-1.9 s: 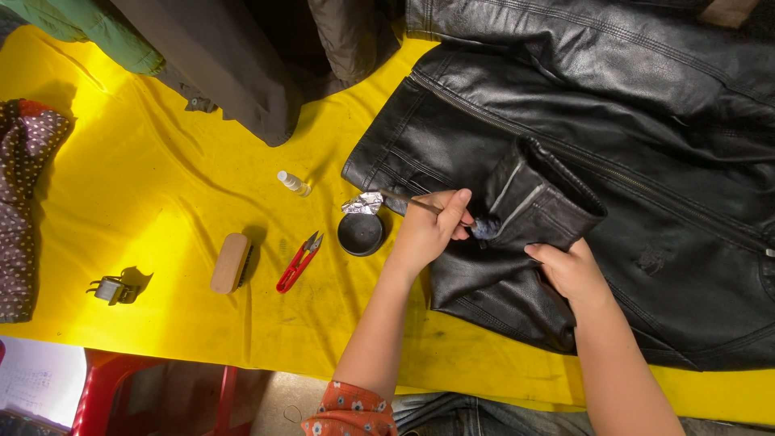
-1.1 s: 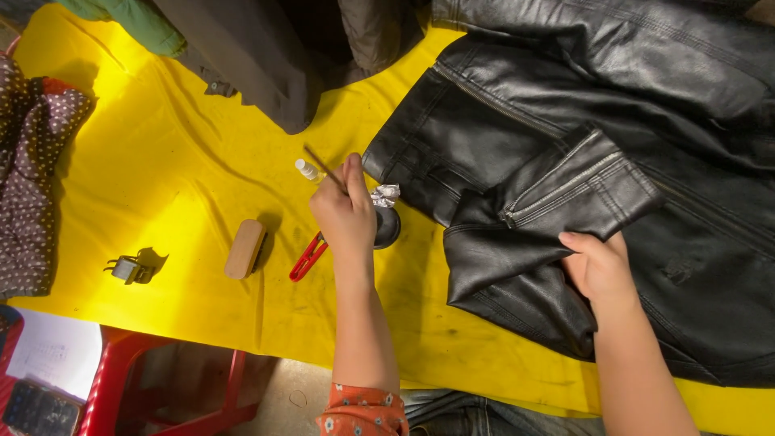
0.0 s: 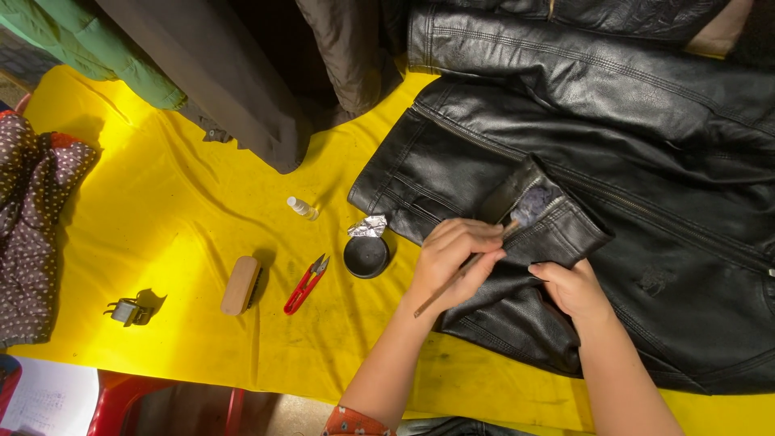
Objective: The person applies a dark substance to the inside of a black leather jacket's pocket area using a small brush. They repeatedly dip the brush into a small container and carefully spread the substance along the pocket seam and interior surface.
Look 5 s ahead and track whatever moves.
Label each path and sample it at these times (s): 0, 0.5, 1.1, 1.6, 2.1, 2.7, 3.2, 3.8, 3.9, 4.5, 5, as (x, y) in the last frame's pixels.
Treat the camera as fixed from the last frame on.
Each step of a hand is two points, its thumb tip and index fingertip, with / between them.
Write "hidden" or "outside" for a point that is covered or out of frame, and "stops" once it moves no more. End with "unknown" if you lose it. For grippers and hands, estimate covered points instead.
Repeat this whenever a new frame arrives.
thin brush with blue-gray padded tip: (484, 248) (470, 238) (467, 253) (465, 255) (493, 256) (477, 256) (496, 238) (478, 258) (475, 261) (474, 264) (502, 252)
black leather jacket: (567, 218) (565, 223) (570, 218) (576, 219) (574, 219) (566, 221) (567, 223) (566, 224) (566, 227) (582, 223) (586, 219)
left hand: (504, 251)/(503, 246) (479, 226)/(482, 239) (495, 241)/(487, 250) (489, 256)/(478, 258) (500, 264)/(524, 257) (499, 257)/(512, 245) (491, 256)/(508, 252) (489, 253)/(513, 252) (485, 255)/(510, 257) (483, 262)/(506, 267) (506, 268)/(522, 271)
right hand: (528, 276)/(533, 230) (522, 278)/(523, 243) (536, 263)/(537, 222) (556, 252)/(565, 218) (547, 264)/(553, 225) (528, 268)/(521, 247) (528, 275)/(523, 253) (524, 271)/(523, 236) (527, 273)/(527, 238) (567, 246)/(572, 222) (575, 243)/(581, 215)

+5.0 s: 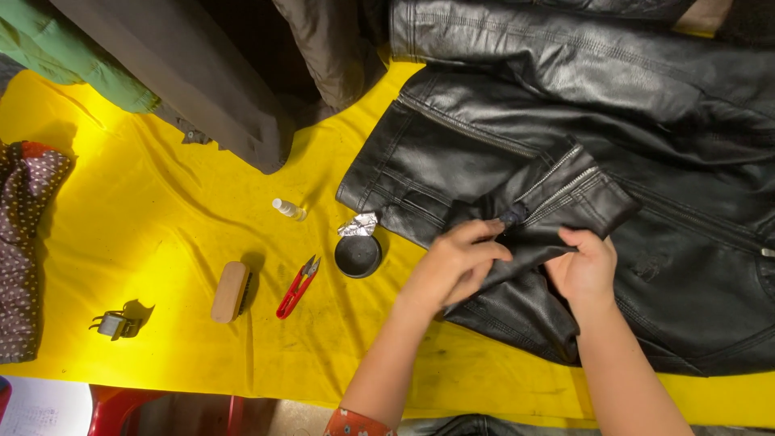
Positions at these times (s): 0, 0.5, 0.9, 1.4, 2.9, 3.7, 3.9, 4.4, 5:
thin brush with blue-gray padded tip: (487, 245) (474, 254) (465, 253) (453, 242) (458, 251) (450, 250) (464, 252) (456, 262) (453, 244)
black leather jacket: (572, 206) (565, 204) (553, 206) (560, 204) (561, 203) (565, 204) (570, 201) (571, 200) (561, 204)
left hand: (491, 261)/(507, 263) (478, 251)/(502, 263) (482, 249)/(501, 265) (467, 237)/(484, 247) (469, 242)/(486, 257) (461, 244)/(481, 256) (472, 247)/(492, 263) (478, 254)/(489, 267) (474, 233)/(488, 222)
right hand: (561, 230)/(566, 201) (542, 251)/(548, 205) (524, 269)/(522, 233) (530, 257)/(535, 212) (528, 253)/(532, 208) (539, 250)/(548, 205) (548, 242)/(561, 200) (552, 239)/(564, 198) (531, 255)/(536, 214)

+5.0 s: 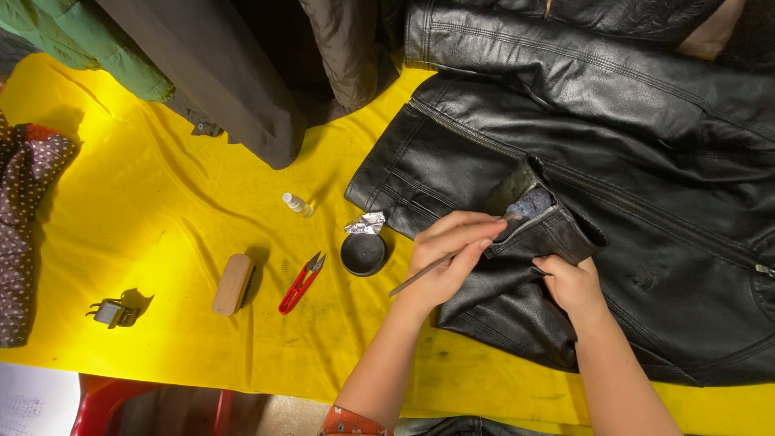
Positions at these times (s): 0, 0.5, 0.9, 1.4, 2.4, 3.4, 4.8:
left hand: (488, 238)/(502, 227) (494, 242)/(510, 233) (495, 251)/(505, 252) (492, 247)/(501, 252) (479, 235)/(492, 238) (491, 240)/(502, 244) (476, 236)/(492, 234)
right hand: (534, 266)/(540, 225) (534, 266)/(541, 226) (556, 255)/(569, 214) (554, 254)/(569, 210) (527, 261)/(537, 221) (545, 258)/(560, 215) (526, 269)/(528, 236)

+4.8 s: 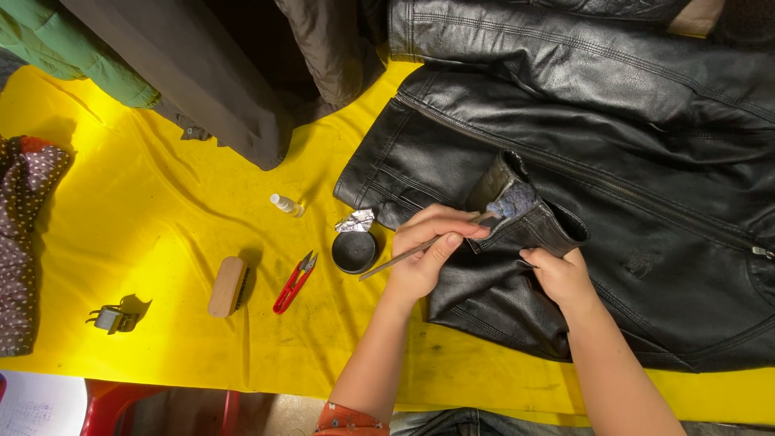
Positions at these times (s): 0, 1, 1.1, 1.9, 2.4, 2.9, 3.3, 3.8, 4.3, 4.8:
thin brush with blue-gray padded tip: (446, 235) (458, 238) (449, 241) (459, 249) (457, 237) (471, 241) (455, 236) (444, 230) (444, 236) (439, 236)
left hand: (461, 232)/(478, 229) (476, 233)/(487, 236) (472, 232)/(480, 239) (478, 234)/(490, 242) (472, 236)/(484, 229) (489, 240)/(501, 240) (463, 228)/(484, 229) (453, 208)/(472, 228) (465, 215)/(469, 237) (439, 225)/(468, 226)
right hand: (522, 260)/(522, 227) (534, 251)/(541, 203) (535, 249)/(544, 200) (539, 239)/(546, 203) (521, 257)/(521, 222) (524, 244)/(532, 200) (536, 239)/(543, 196) (537, 242)/(543, 200) (544, 236)/(551, 199) (527, 253)/(531, 214)

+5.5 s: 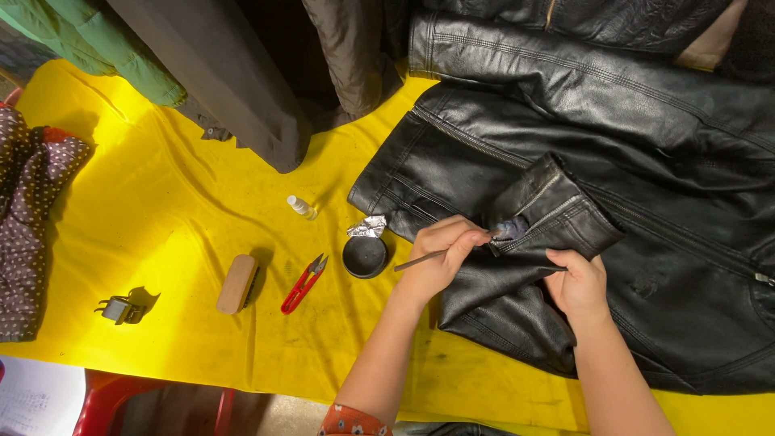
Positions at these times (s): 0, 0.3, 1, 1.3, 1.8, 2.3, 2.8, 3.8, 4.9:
thin brush with blue-gray padded tip: (461, 246) (455, 251) (359, 290) (323, 304) (373, 314) (486, 259) (469, 262) (447, 259) (457, 249)
black leather jacket: (569, 214) (569, 216) (557, 221) (546, 217) (551, 218) (560, 218) stops
left hand: (482, 228)/(487, 244) (481, 235)/(477, 254) (380, 265)/(390, 266) (340, 280)/(342, 289) (396, 295)/(410, 289) (514, 260)/(510, 254) (499, 246)/(500, 254) (462, 241)/(465, 254) (461, 227)/(476, 248)
right hand: (548, 256)/(555, 217) (545, 258)/(557, 218) (557, 250)/(564, 223) (550, 251)/(557, 218) (532, 256)/(546, 213) (528, 260)/(536, 220) (531, 261)/(540, 218) (533, 258)/(543, 215) (533, 257)/(539, 224)

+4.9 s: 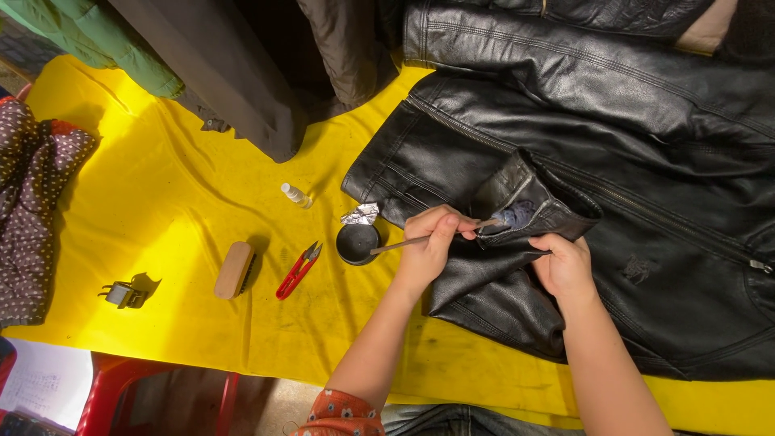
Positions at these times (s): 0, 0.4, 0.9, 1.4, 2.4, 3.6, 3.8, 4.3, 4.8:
thin brush with blue-gray padded tip: (451, 233) (442, 236) (448, 242) (453, 246) (441, 245) (449, 246) (456, 248) stops
left hand: (455, 211)/(470, 232) (464, 221)/(462, 238) (472, 227)/(461, 242) (480, 231)/(462, 249) (443, 224)/(466, 242) (448, 236)/(473, 239) (469, 244)/(481, 246) (483, 237)/(470, 248) (479, 254)/(486, 237)
right hand: (531, 244)/(537, 211) (537, 241)/(547, 209) (535, 246)/(546, 210) (537, 250)/(547, 212) (543, 275)/(546, 253) (531, 268)/(533, 238) (530, 265)/(531, 236) (536, 245)/(542, 209) (523, 262)/(525, 225)

